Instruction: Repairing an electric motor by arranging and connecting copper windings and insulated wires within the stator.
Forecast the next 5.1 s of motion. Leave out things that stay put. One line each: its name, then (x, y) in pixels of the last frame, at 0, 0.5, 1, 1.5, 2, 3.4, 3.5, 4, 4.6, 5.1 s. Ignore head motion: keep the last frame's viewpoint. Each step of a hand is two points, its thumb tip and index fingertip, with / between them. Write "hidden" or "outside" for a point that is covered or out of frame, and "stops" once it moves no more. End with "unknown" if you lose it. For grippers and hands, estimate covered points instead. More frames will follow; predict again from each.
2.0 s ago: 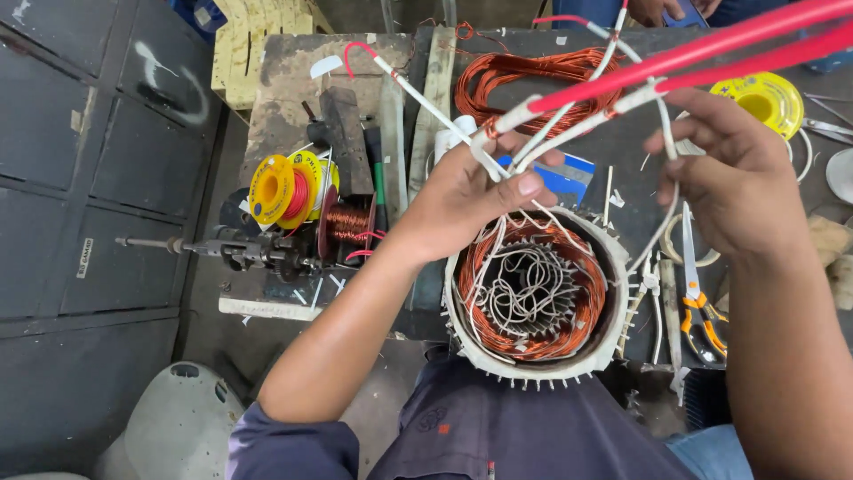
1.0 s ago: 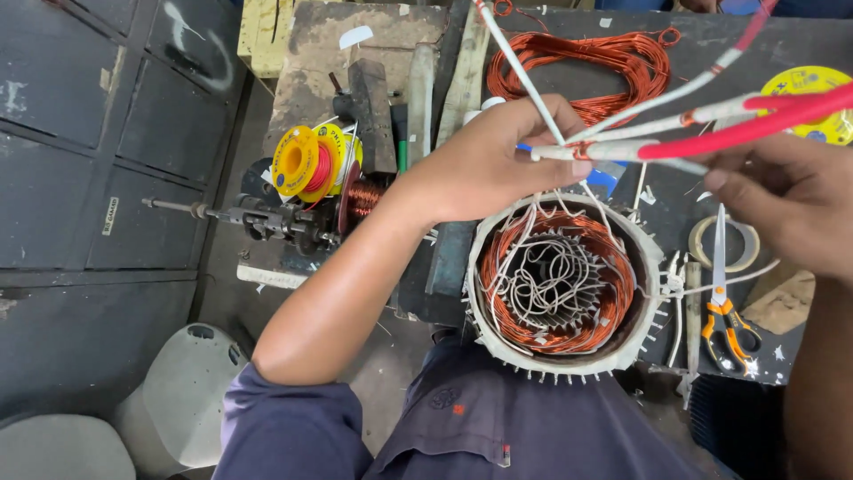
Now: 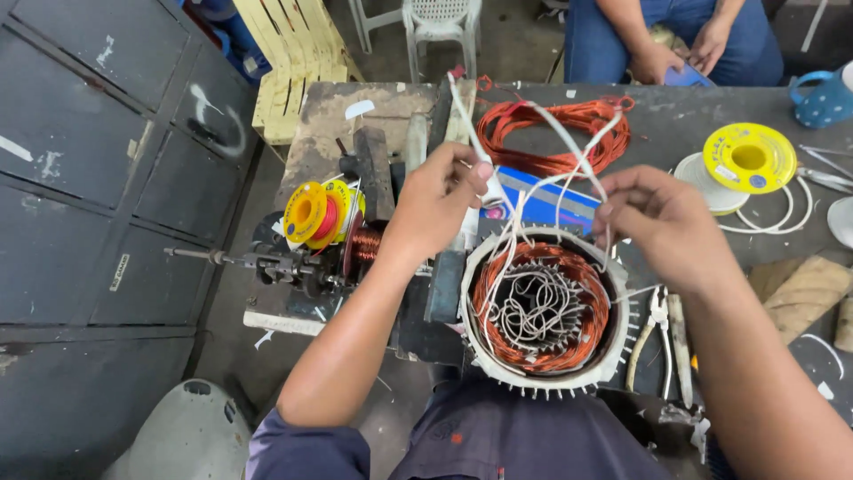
bunch of white-sleeved red lead wires: (513, 187) (516, 200) (545, 202) (574, 201) (600, 212) (675, 224) (665, 240) (700, 205) (549, 232) (552, 240)
left hand: (485, 168)/(483, 178) (501, 214)/(499, 216) (475, 205)/(449, 171) (605, 173)/(569, 143) (616, 216)/(572, 168) (619, 237)/(716, 132) (623, 254)/(707, 141) (592, 222)/(696, 152) (449, 262)/(476, 249) (483, 264)/(517, 258)
right hand: (603, 213)/(598, 200) (590, 219)/(601, 204) (683, 284)/(672, 262) (656, 204)/(625, 215) (616, 232)/(593, 208) (593, 238)/(588, 251) (573, 240)/(568, 251) (557, 231)/(547, 242) (547, 239)/(517, 234) (573, 238)/(546, 231)

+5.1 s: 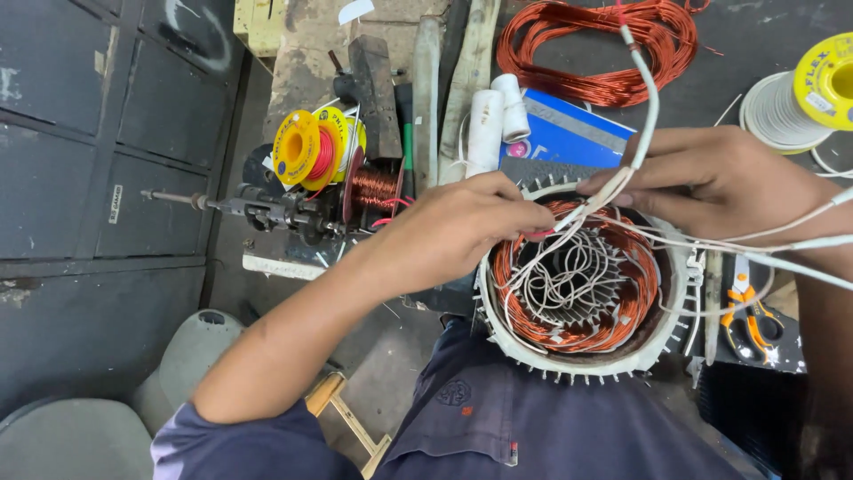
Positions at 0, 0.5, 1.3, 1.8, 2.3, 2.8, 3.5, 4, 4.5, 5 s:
bunch of white-sleeved red lead wires: (597, 203) (567, 202) (566, 204) (563, 206) (556, 215) (558, 221) (543, 225) stops
left hand: (507, 230)/(551, 224) (516, 242)/(530, 231) (434, 254)/(450, 247) (468, 265)/(468, 265) (470, 265)/(475, 258) (468, 255)/(468, 260) (467, 239)/(481, 228) (444, 230)/(434, 245) (433, 220)/(433, 235) (416, 207)/(421, 219)
right hand: (627, 202)/(592, 192) (580, 187)/(554, 184) (579, 206)/(555, 202) (576, 215)/(552, 212) (562, 222)/(530, 234) (564, 222)/(529, 223) (549, 223)/(509, 220) (559, 226)/(532, 218) (557, 234)/(527, 227) (560, 243)/(533, 232)

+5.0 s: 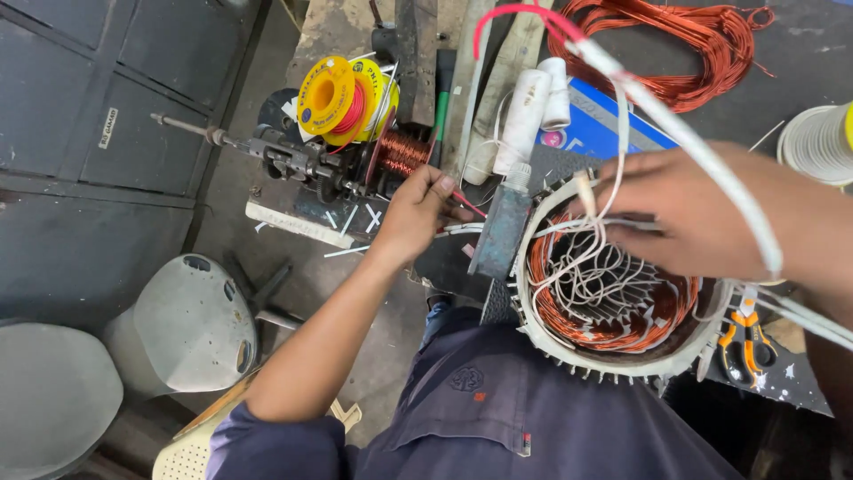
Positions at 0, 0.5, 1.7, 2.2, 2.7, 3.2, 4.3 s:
left hand: (450, 180)/(451, 194) (428, 177)/(432, 192) (437, 198)/(438, 185) (417, 200)/(417, 206) (402, 213)/(400, 218) (394, 202)/(399, 204) (509, 231)/(516, 212)
right hand: (607, 240)/(578, 225) (620, 232)/(599, 224) (603, 238)/(592, 222) (591, 215)/(581, 213) (606, 214)/(582, 211) (608, 217)/(583, 213) (616, 217)/(615, 225)

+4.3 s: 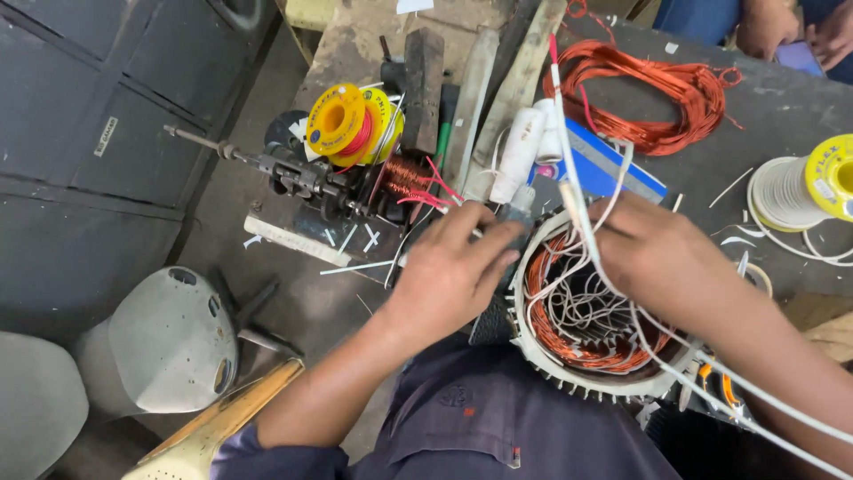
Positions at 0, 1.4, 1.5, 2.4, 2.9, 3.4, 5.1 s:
motor stator with copper windings: (602, 301) (602, 295) (602, 297) (596, 297) (605, 297) (603, 298) (651, 289)
bunch of white-sleeved red lead wires: (586, 247) (625, 265) (626, 266) (615, 254) (629, 279) stops
left hand: (509, 247)/(516, 229) (554, 225)/(568, 201) (557, 223)/(571, 199) (603, 203)/(608, 191) (572, 216)/(606, 197) (553, 260)/(585, 228) (637, 188)/(644, 177)
right hand: (606, 240)/(605, 247) (671, 262)/(661, 251) (663, 251)/(665, 246) (673, 246)/(673, 224) (734, 304)/(719, 289) (687, 306)/(694, 276) unknown

